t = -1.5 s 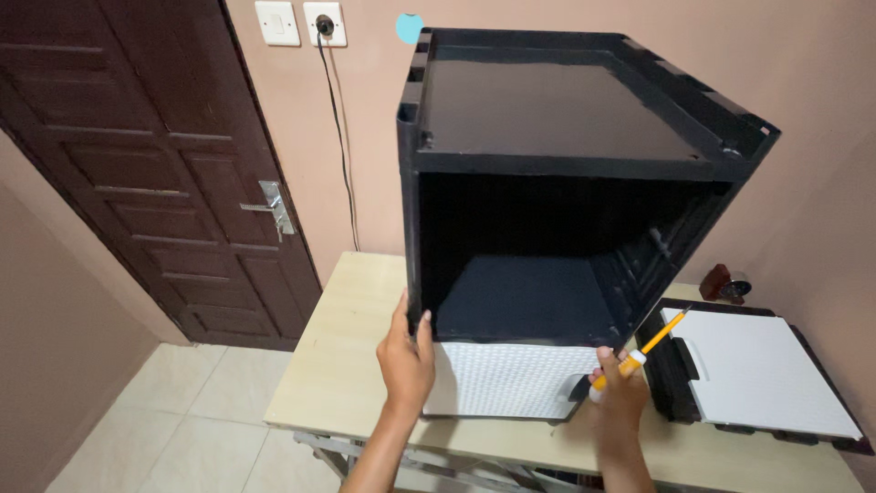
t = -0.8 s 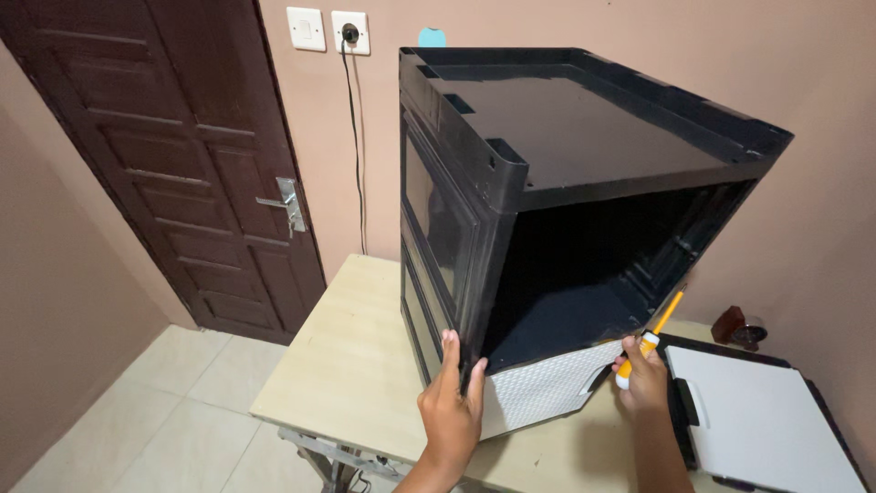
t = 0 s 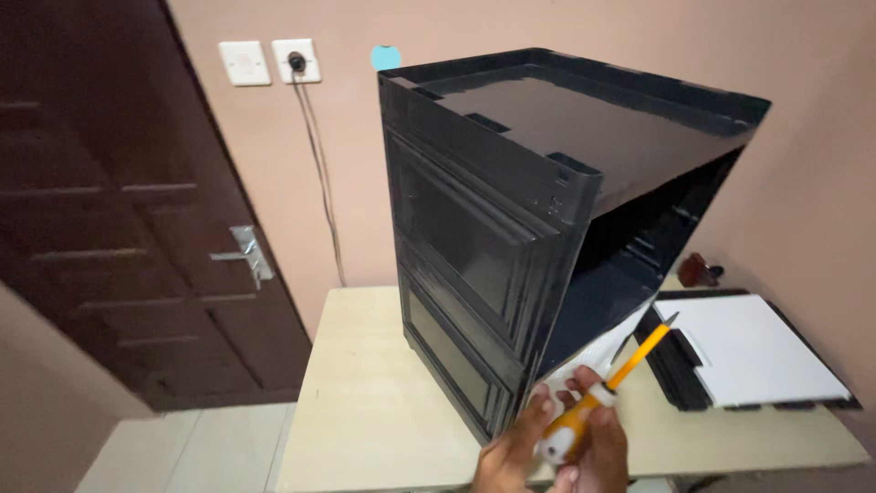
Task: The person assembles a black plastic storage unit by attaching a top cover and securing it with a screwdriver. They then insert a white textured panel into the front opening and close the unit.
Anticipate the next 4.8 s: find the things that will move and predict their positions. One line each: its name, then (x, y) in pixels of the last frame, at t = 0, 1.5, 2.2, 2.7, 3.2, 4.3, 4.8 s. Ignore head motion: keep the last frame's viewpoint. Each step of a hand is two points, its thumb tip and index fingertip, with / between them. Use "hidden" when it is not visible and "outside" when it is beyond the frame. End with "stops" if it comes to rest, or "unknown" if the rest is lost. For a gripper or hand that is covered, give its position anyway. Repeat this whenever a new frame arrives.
black plastic storage cabinet: (547, 240) (522, 250) (521, 261) (527, 258) (531, 253) (521, 249) (528, 245)
yellow and white screwdriver: (600, 397) (433, 298) (396, 246) (394, 241) (396, 247) (372, 369) (365, 384)
left hand: (556, 457)/(537, 403) (401, 336)/(419, 312) (360, 264)/(375, 268) (357, 261)/(374, 263) (359, 268)/(376, 271) (357, 392)/(360, 375) (356, 407)/(354, 392)
right hand: (611, 407)/(585, 378) (601, 217)/(560, 198) (590, 214)/(556, 192) (594, 211)/(568, 202) (599, 207)/(568, 191) (610, 178)/(565, 163) (593, 179)/(559, 161)

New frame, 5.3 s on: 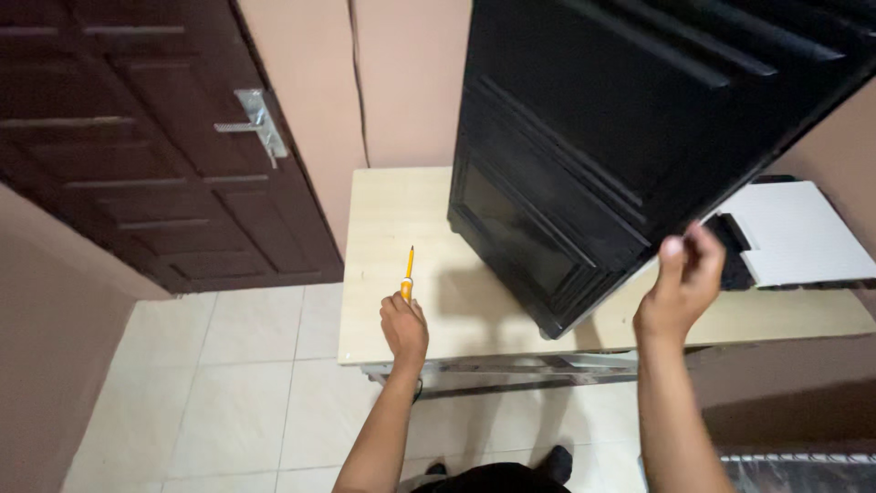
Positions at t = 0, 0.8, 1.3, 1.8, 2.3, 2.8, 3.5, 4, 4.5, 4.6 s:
black plastic storage cabinet: (602, 123) (602, 123) (602, 123) (646, 115) (618, 119) (604, 123) (613, 124) (619, 125) (676, 146) (676, 146)
white textured door panel with black handle: (794, 230) (794, 230) (794, 230) (794, 230) (794, 230) (794, 230) (794, 230) (794, 230) (811, 237) (813, 236)
left hand: (416, 302)/(402, 295) (423, 315)/(391, 292) (517, 303)/(451, 277) (638, 296)/(574, 255) (572, 273)/(528, 228) (522, 259)/(506, 224) (509, 256)/(492, 232) (489, 253)/(479, 239) (542, 338)/(502, 321) (551, 348)/(513, 329)
right hand: (676, 239)/(689, 225) (662, 336)/(666, 333) (723, 295)/(730, 290) (740, 200)/(727, 190) (730, 230)/(724, 217) (718, 255)/(712, 240) (696, 269)/(713, 236) (692, 277)/(712, 237) (778, 280)/(766, 295) (774, 277)/(762, 284)

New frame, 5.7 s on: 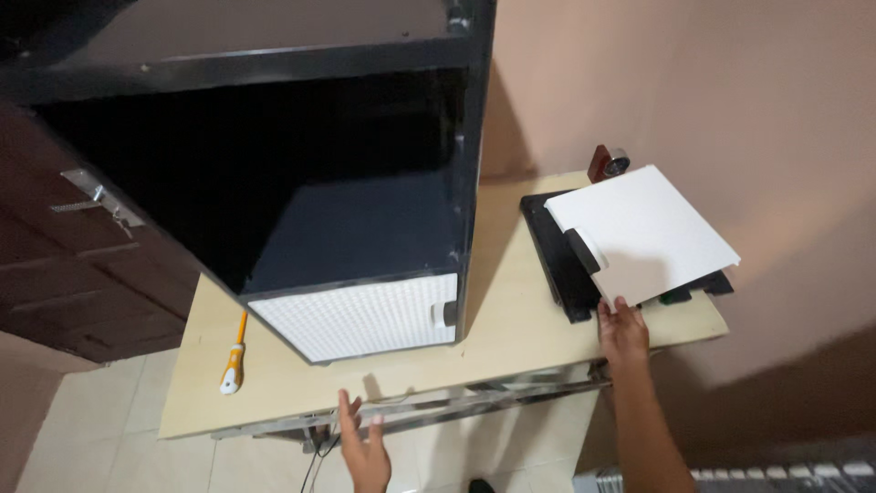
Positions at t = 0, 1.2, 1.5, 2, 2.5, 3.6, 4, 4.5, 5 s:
white textured door panel with black handle: (641, 236) outside outside outside outside outside outside outside outside
left hand: (378, 417)/(342, 392) outside/(320, 488) outside outside outside outside/(186, 466) outside/(238, 482) outside (145, 444)/(174, 413)
right hand: (621, 298)/(621, 293) outside outside/(449, 484) outside/(436, 435) (446, 490)/(436, 436) outside outside outside outside

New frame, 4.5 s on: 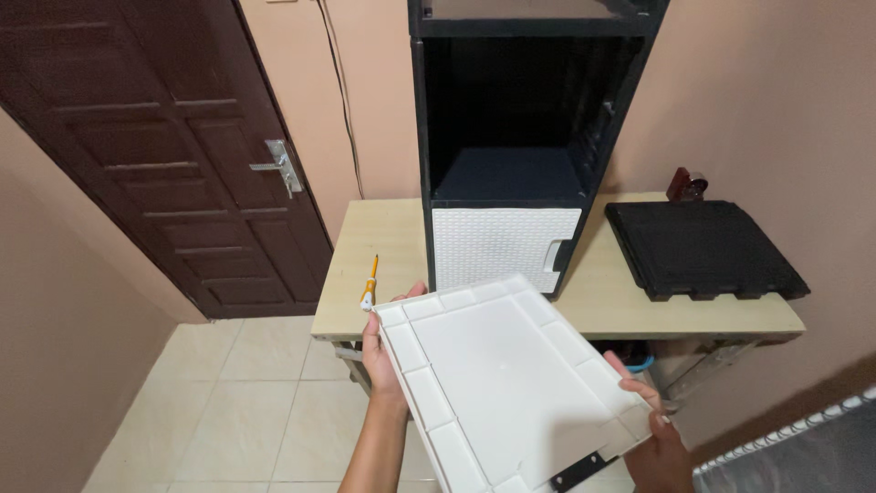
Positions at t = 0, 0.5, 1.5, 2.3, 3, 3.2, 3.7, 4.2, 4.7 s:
white textured door panel with black handle: (513, 388) (507, 325) (563, 182) (551, 171) (555, 166) stops
left hand: (372, 312)/(405, 297) (399, 246)/(401, 245) (472, 199)/(441, 168) (460, 180)/(428, 148) (458, 177)/(426, 146) (454, 181)/(424, 152) (451, 223)/(439, 211) (465, 217)/(457, 207) (465, 221)/(456, 209)
right hand: (659, 408)/(623, 382) (603, 385)/(570, 386) (584, 278)/(578, 276) (575, 263)/(595, 259) (579, 264)/(591, 250) (578, 260)/(588, 247) (570, 253)/(572, 248) (564, 245)/(563, 246) (559, 247)/(558, 254)

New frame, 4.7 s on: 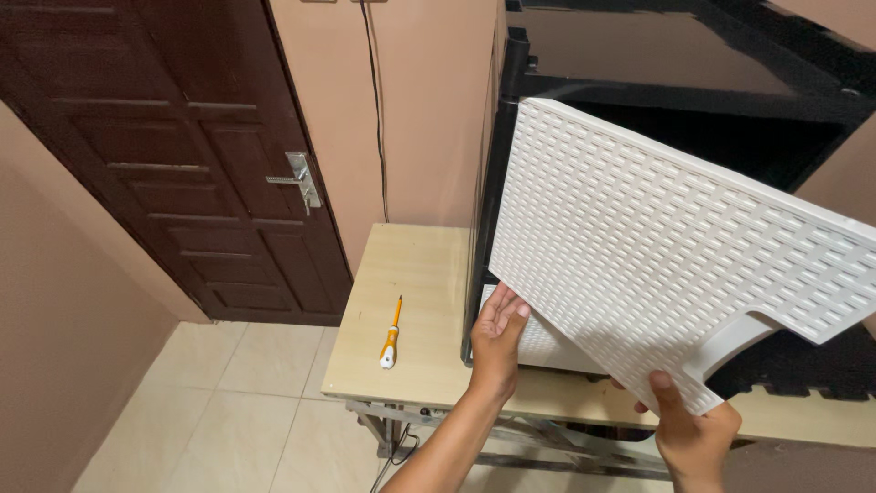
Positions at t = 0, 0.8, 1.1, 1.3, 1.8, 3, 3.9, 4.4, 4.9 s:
white textured door panel with black handle: (650, 246) (650, 261) (615, 274) (565, 270) (499, 285) (427, 270) (451, 263) (454, 263) (438, 257)
left hand: (526, 307)/(510, 281) (521, 314)/(500, 286) (610, 466)/(529, 350) (621, 484)/(543, 360) (498, 450)/(474, 371) (425, 407)/(417, 371) (464, 429)/(455, 391) (469, 431)/(457, 384) (422, 406)/(415, 392)
right hand: (659, 369)/(649, 369) (640, 401)/(655, 391) (585, 433)/(591, 415) (532, 450)/(541, 425) (537, 311)/(530, 280) (502, 262)/(495, 257) (503, 258)/(497, 253) stops

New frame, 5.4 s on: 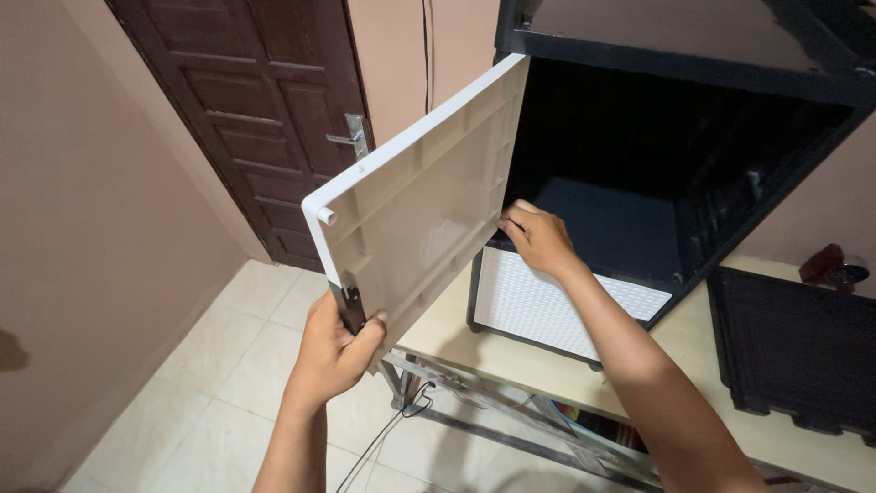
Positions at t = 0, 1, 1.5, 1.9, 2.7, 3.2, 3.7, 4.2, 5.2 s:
white textured door panel with black handle: (424, 212) (410, 205) (412, 206) (365, 190) (430, 207) (424, 209) (425, 211) (425, 214) (421, 217)
left hand: (377, 318)/(372, 303) (346, 288)/(335, 247) (329, 195)/(269, 112) (455, 87)/(459, 15) (469, 61)/(497, 5) (467, 68)/(501, 7) (474, 67)/(504, 15) (473, 72)/(493, 39) (470, 68)/outside

